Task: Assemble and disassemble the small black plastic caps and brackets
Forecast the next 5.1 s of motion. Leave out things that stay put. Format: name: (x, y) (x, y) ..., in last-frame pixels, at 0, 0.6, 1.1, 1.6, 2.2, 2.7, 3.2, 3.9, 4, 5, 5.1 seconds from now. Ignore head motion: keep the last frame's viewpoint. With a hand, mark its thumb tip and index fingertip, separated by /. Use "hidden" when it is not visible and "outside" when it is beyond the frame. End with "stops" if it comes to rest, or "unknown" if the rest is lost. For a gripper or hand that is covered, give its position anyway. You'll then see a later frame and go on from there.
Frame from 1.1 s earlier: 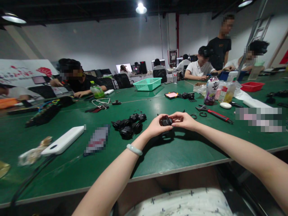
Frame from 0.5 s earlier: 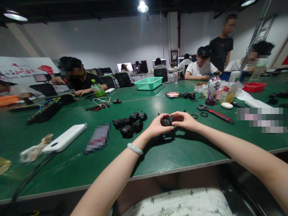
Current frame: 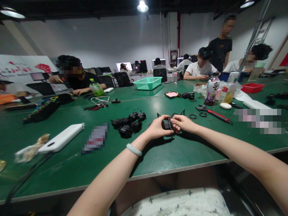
right hand: (171, 121)/(173, 124) (172, 118)/(174, 129) (177, 128)/(174, 123) (175, 129)/(172, 123) (172, 126)/(172, 125) (173, 124)/(172, 126) (175, 133)/(170, 127) (172, 127)/(170, 127) (172, 128)/(170, 127) (173, 133)/(170, 125) (173, 133)/(170, 126)

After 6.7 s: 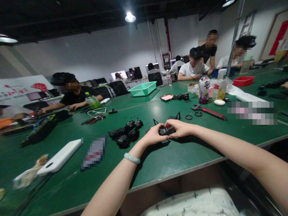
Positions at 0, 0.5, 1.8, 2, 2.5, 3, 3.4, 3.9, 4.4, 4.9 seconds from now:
right hand: (172, 136)/(167, 129) (168, 133)/(169, 133) (172, 136)/(166, 129) (171, 137)/(166, 130) (168, 132)/(167, 131) (170, 138)/(166, 129) (170, 137)/(167, 131) (168, 134)/(167, 131) (167, 131)/(168, 130) (171, 136)/(167, 129)

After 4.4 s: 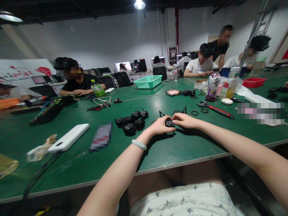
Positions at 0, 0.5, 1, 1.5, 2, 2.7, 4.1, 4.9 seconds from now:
right hand: (173, 123)/(173, 122) (177, 128)/(173, 121) (176, 128)/(173, 122) (174, 123)/(173, 125) (177, 127)/(174, 122) (176, 124)/(173, 122) (177, 127)/(173, 121) (174, 126)/(172, 122)

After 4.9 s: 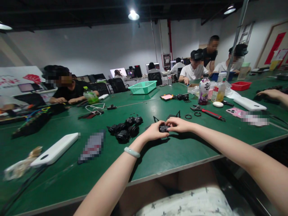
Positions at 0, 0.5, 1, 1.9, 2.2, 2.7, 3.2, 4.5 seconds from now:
right hand: (168, 131)/(166, 127) (168, 125)/(170, 129) (170, 135)/(167, 127) (167, 128)/(167, 130) (167, 128)/(168, 129) (170, 135)/(167, 127) stops

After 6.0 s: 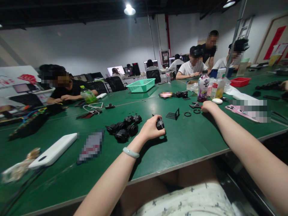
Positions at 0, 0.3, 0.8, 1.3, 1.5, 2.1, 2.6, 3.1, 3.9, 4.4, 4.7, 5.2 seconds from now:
red-handled adjustable wrench: (206, 109) (206, 109) (195, 98) (178, 117) (178, 117) (176, 119) (175, 120) (174, 121) (173, 122) (173, 122) (173, 122) (174, 119)
left hand: (163, 130)/(163, 120) (161, 128)/(163, 120) (159, 128)/(164, 121) (156, 128)/(165, 122) (157, 128)/(166, 120) (157, 128)/(164, 121) (158, 128)/(165, 121) (160, 121)/(164, 123) (157, 120)/(164, 121) (156, 120)/(163, 120) (155, 120)/(163, 119) (153, 119)/(161, 119)
right hand: (200, 110)/(203, 107) (202, 110)/(205, 110) (194, 101)/(194, 99) (179, 118)/(178, 115) (179, 118)/(178, 115) (177, 121)/(175, 119) (176, 122)/(173, 120) (175, 123)/(172, 121) (174, 123)/(172, 123) (173, 124)/(173, 124) (173, 123)/(173, 124) (175, 121)/(175, 120)

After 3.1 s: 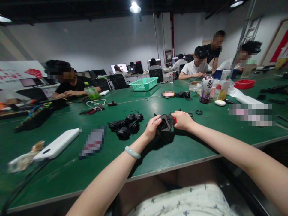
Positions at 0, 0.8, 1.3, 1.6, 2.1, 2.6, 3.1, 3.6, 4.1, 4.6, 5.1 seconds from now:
left hand: (161, 119)/(165, 122) (158, 118)/(165, 120) (158, 118)/(164, 118) (156, 118)/(164, 118) (155, 117)/(163, 118) (157, 117)/(164, 121) (154, 115)/(163, 121) (152, 115)/(163, 118) (152, 117)/(162, 117) stops

